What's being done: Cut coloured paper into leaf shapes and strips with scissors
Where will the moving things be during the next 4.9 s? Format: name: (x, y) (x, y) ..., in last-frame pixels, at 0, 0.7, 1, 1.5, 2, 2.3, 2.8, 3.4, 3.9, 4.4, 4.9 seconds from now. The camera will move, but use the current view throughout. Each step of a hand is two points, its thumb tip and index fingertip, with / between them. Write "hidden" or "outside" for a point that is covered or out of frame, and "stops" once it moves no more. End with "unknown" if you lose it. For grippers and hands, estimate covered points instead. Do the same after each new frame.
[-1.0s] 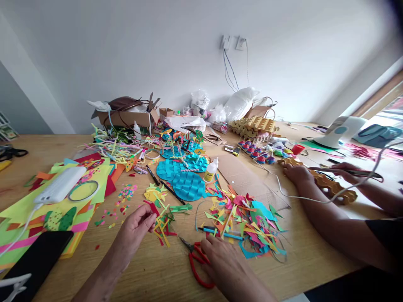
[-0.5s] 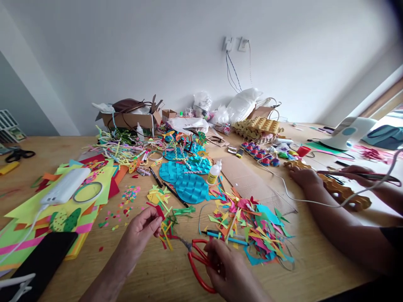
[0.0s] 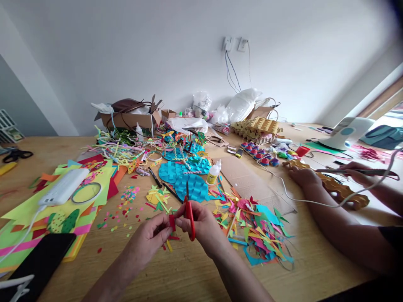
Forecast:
red-handled scissors: (189, 213) (189, 223) (184, 251) (181, 252) stops
small red paper piece: (172, 221) (165, 213) (161, 205) (165, 208) (166, 209) (167, 210) (168, 210) (168, 212) stops
left hand: (175, 227)/(173, 235) (169, 219)/(165, 228) (165, 213)/(163, 222) (170, 214)/(168, 224) (171, 216)/(170, 225) (172, 217)/(171, 227) (173, 217)/(172, 227) (171, 219)/(168, 228) (171, 219)/(168, 229) (172, 219)/(169, 228) (169, 213)/(168, 223)
right hand: (173, 221)/(178, 217) (175, 221)/(180, 222) (177, 244)/(181, 262) (173, 240)/(177, 258) (170, 236)/(175, 255) (170, 236)/(176, 255) (170, 236)/(175, 252) (169, 235)/(177, 252) (170, 235)/(178, 253) (172, 238)/(175, 253) (172, 240)/(179, 256)

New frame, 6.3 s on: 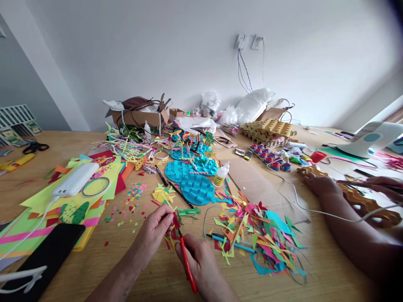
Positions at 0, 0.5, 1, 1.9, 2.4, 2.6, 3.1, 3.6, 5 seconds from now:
red-handled scissors: (184, 253) (184, 253) (184, 252) (182, 252) (181, 251) (181, 251) (183, 253) (194, 253) (209, 275)
small red paper piece: (176, 219) (176, 218) (176, 219) (174, 219) (173, 219) (174, 221) (175, 223) (173, 231) hidden
left hand: (178, 215)/(176, 225) (178, 215)/(176, 223) (177, 217)/(175, 225) (176, 218)/(175, 226) (176, 219)/(173, 229) (177, 222)/(176, 231) (178, 223)/(174, 233) (172, 223)/(171, 232) (183, 248)/(186, 256)
right hand: (177, 243)/(185, 261) (178, 240)/(183, 257) (178, 240)/(186, 256) (177, 240)/(183, 256) (177, 241)/(180, 256) (176, 242)/(179, 255) (178, 242)/(179, 258) (188, 240)/(191, 258) (231, 223)/(225, 221)

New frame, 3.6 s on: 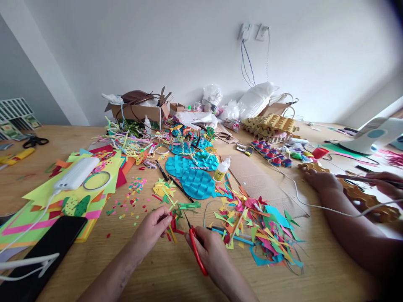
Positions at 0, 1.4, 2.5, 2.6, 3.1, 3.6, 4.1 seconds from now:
red-handled scissors: (195, 245) (212, 263) stops
left hand: (174, 217)/(172, 225) (184, 240)/(187, 247) (184, 236)/(185, 238) stops
right hand: (189, 233)/(192, 249) (231, 217)/(225, 215) (246, 214)/(246, 216) (251, 215)/(247, 215) (239, 219)/(234, 216) (245, 225)/(245, 227) (251, 222)/(247, 225)

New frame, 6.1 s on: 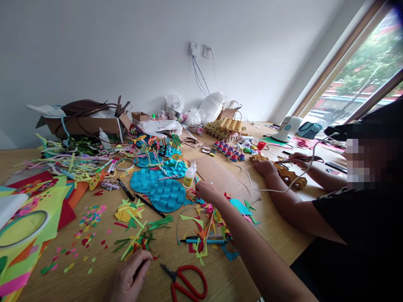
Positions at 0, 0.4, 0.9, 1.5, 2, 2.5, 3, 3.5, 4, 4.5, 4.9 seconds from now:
pink paper strip: hidden hidden (209, 183) hidden hidden hidden hidden hidden hidden (211, 194) (199, 207)
red paper strip: hidden hidden hidden hidden hidden hidden hidden hidden (203, 180) (214, 183) (213, 188)
left hand: (150, 262)/(152, 265) (151, 262)/(153, 265) (151, 263)/(153, 265) (152, 262)/(152, 264) (151, 262)/(153, 265) (152, 262)/(153, 264) (150, 263)/(152, 265) (151, 262)/(152, 264) (150, 261)/(152, 263) (149, 264)/(151, 262) (144, 255)/(146, 254)
right hand: (194, 193)/(194, 188) (200, 187)/(200, 184) (208, 176)/(208, 177) (205, 191)/(206, 190) (203, 195)/(204, 192) (199, 196)/(200, 192) (203, 193)/(204, 191) (199, 193)/(200, 190) (203, 184)/(204, 182) (214, 175)/(216, 177) (215, 178)/(214, 177)

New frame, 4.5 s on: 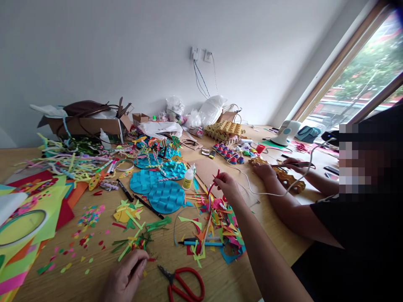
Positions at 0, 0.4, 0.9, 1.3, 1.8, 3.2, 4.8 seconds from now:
pink paper strip: (210, 196) (199, 207) (175, 229) (137, 266) (128, 256) (132, 244) (132, 244)
red paper strip: (213, 185) (212, 190) (163, 238) (146, 248) (129, 264) (141, 256) (141, 256)
left hand: (146, 264)/(148, 263) (142, 255)/(144, 254) (160, 233)/(166, 221) (156, 242)/(157, 245) (139, 248)/(144, 240) (130, 252)/(134, 254) (136, 266)/(141, 259)
right hand: (213, 177)/(214, 179) (213, 180)/(212, 179) (164, 216)/(165, 216) (156, 218)/(158, 219) (167, 211)/(170, 214) (203, 198)/(204, 196) unknown

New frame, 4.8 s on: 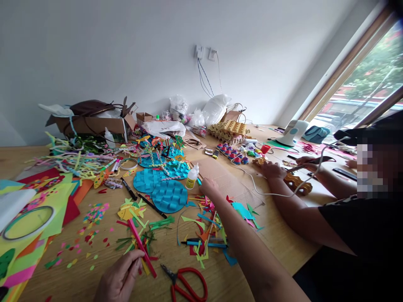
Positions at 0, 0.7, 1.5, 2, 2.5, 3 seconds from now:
red-handled scissors: (183, 282) (183, 282) (183, 282) (183, 282) (183, 282) (181, 291)
blue paper rectangle: hidden (215, 182) (233, 181) (206, 212) (165, 251) (141, 243)
green paper strip: hidden (221, 180) (202, 188) stops
left hand: (140, 265)/(144, 257) (140, 264)/(144, 258) (132, 258)/(134, 252) (119, 244)/(120, 239) (166, 249)/(162, 261) (144, 245)/(143, 253)

